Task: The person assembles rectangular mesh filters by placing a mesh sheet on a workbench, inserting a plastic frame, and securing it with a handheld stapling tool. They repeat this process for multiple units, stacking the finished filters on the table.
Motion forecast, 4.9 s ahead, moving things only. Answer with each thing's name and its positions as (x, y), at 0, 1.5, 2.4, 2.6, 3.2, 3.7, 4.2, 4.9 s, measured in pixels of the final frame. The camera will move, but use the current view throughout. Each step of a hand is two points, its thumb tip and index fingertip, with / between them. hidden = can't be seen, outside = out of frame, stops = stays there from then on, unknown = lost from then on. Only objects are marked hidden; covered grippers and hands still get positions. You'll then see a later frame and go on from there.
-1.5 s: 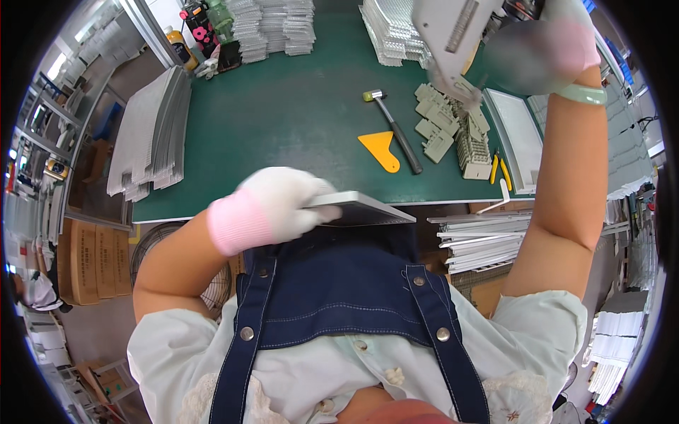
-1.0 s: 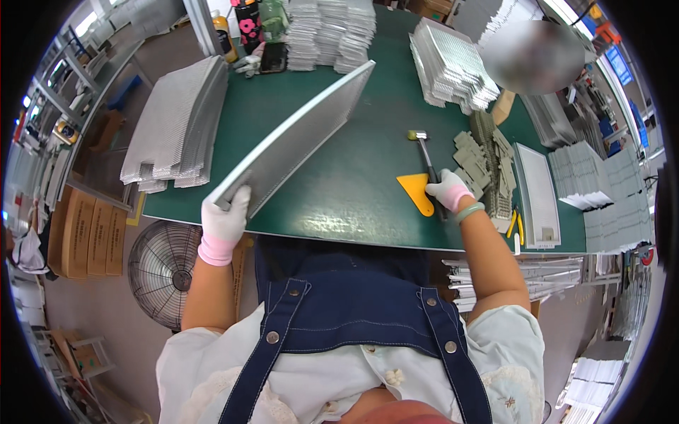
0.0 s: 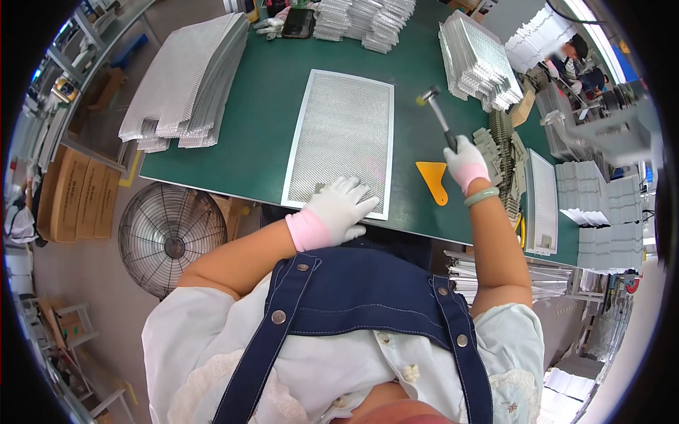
framed mesh filter: (342, 141) (347, 122) (535, 190) (543, 210) (542, 202) stops
small mallet with black handle: (443, 125) (432, 163) (445, 164) stops
notched mesh sheet: hidden hidden hidden hidden (187, 63) (173, 75) (148, 30) (368, 144)
left hand: (358, 227)/(373, 193) (361, 181)/(363, 153) (401, 230)/(416, 203) (391, 222)/(403, 201) (201, 92)/(189, 76) (131, 130)/(131, 120) (109, 77)/(119, 76) (348, 188)/(352, 151)
right hand: (448, 150)/(455, 146) (434, 196)/(443, 172) (549, 251)/(549, 245) (551, 249)/(553, 247) (508, 237)/(521, 230) (415, 212)/(423, 198) (420, 211)/(427, 204) (388, 201)/(397, 171)

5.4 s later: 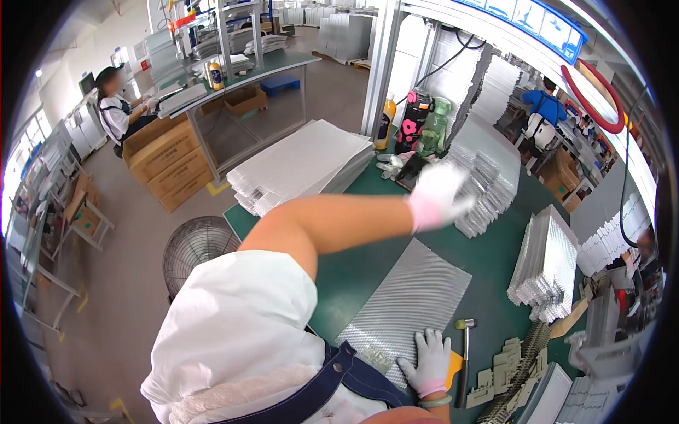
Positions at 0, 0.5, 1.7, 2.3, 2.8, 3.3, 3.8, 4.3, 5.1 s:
notched mesh sheet: hidden (490, 151) (502, 157) (533, 130) (514, 228) (416, 323) (406, 318) (406, 316) (409, 313)
left hand: (470, 208)/(462, 187) (476, 143)/(461, 123) (496, 128)/(489, 127) (511, 108)/(505, 103) (478, 191)/(486, 170) (385, 313)/(382, 285) (381, 308)/(375, 287) (378, 306)/(373, 289) (379, 305)/(389, 288)
right hand: (399, 362)/(420, 336) (397, 361)/(417, 337) (397, 360)/(416, 337) (398, 360)/(417, 338) (441, 361)/(457, 343) (426, 357)/(452, 357) (419, 349)/(443, 349) (417, 349)/(441, 349) (409, 350)/(434, 334)

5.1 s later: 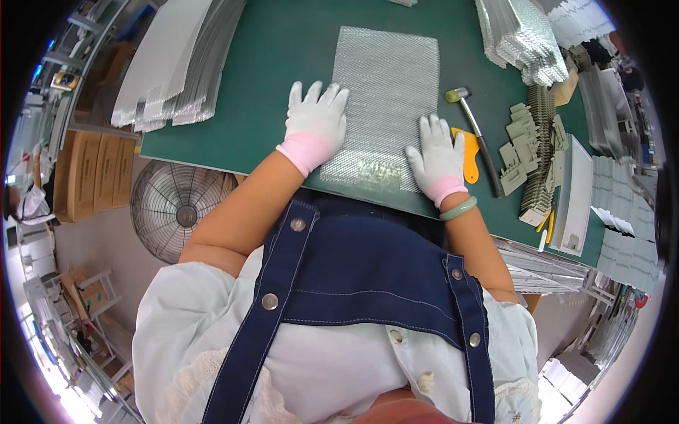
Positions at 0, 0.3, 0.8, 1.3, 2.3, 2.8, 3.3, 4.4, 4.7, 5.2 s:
notched mesh sheet: hidden hidden (520, 5) outside (577, 27) (528, 18) (563, 6) (382, 109) stops
left hand: (343, 114)/(343, 91) (352, 116)/(339, 99) (352, 120)/(334, 105) (347, 122)/(333, 107) (348, 117)/(334, 106) (347, 114)/(335, 104) (365, 114)/(354, 82) (357, 139)/(320, 113) (358, 136)/(322, 122) (352, 134)/(319, 109)
right hand: (409, 148)/(425, 117) (435, 95)/(445, 84) (519, 9)/(533, 25) (594, 24)/(602, 46) (621, 72)/(620, 81) (567, 70)/(571, 83) (568, 58)/(575, 47) (411, 155)/(441, 143) (412, 155)/(440, 143) (413, 150)/(442, 141)

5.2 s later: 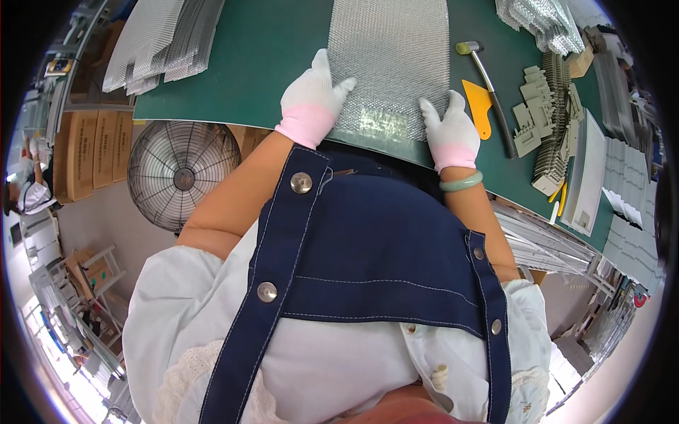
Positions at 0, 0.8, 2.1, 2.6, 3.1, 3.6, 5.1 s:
notched mesh sheet: (388, 61) (387, 62) (387, 52) (387, 52) (394, 55) (383, 82) (386, 87)
left hand: (356, 81)/(321, 57) (353, 79)/(319, 63) (354, 103)/(349, 57) (350, 112)/(381, 104) (346, 114)/(360, 92) (323, 141)/(298, 120) (349, 136)/(359, 136)
right hand: (421, 101)/(453, 95) (420, 95)/(448, 101) (406, 109)/(420, 78) (408, 121)/(394, 96) (506, 101)/(510, 105) (542, 134)/(548, 133) (381, 167)/(375, 153)

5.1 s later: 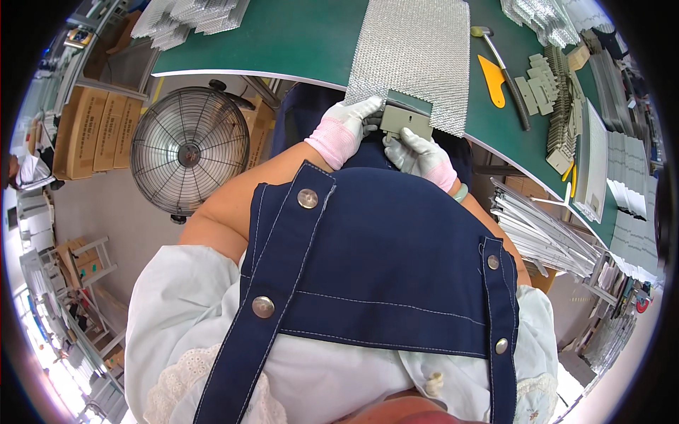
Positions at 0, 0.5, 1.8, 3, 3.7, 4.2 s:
notched mesh sheet: (412, 55) (412, 54) (418, 53) (417, 71) (415, 64) (415, 73)
gray-green plastic latch piece: (406, 121) (405, 116) (411, 112) (417, 127) (422, 122) (423, 132)
left hand: (375, 99)/(384, 102) (377, 99)/(388, 107) (415, 79)/(435, 55) (418, 105)/(434, 77) (408, 102)/(429, 75) (406, 104)/(430, 85)
right hand: (406, 130)/(399, 120) (406, 124)/(397, 115) (404, 119)/(384, 134) (421, 126)/(398, 136) (425, 122)/(410, 121) (423, 133)/(410, 133)

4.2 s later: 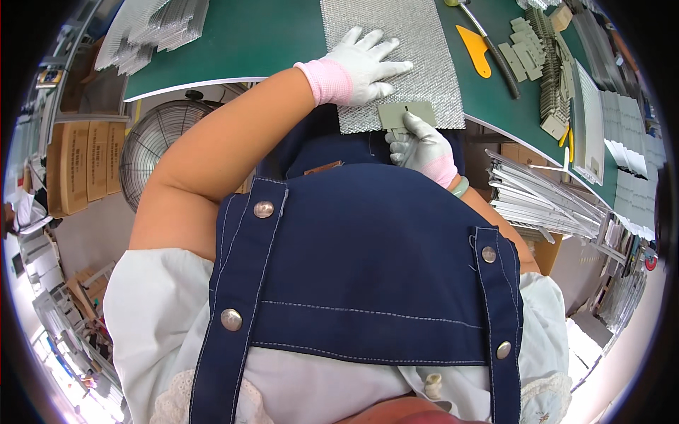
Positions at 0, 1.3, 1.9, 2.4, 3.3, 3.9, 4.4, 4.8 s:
small mallet with black handle: (489, 42) (489, 42) (489, 42) (489, 42) (489, 42) (489, 42) (510, 40) (507, 47)
notched mesh sheet: (390, 53) (386, 24) stops
gray-green plastic latch piece: (407, 116) (393, 83) stops
bendable silver frame strip: hidden hidden hidden (545, 198) (437, 189) (381, 134) (376, 138) (378, 146)
left hand: (386, 87)/(409, 63) (366, 25)/outside (363, 49)/(366, 11) (568, 366)/(573, 349) outside (332, 60)/(320, 40) (322, 62)/(315, 40) (320, 69)/(298, 70)
right hand: (408, 115)/(394, 116) (409, 53)/(434, 31) (535, 179)/(533, 192) (544, 191)/(541, 192) (592, 197)/(608, 186) (442, 75)/(453, 48) (494, 48)/(505, 53) (450, 90)/(463, 97)

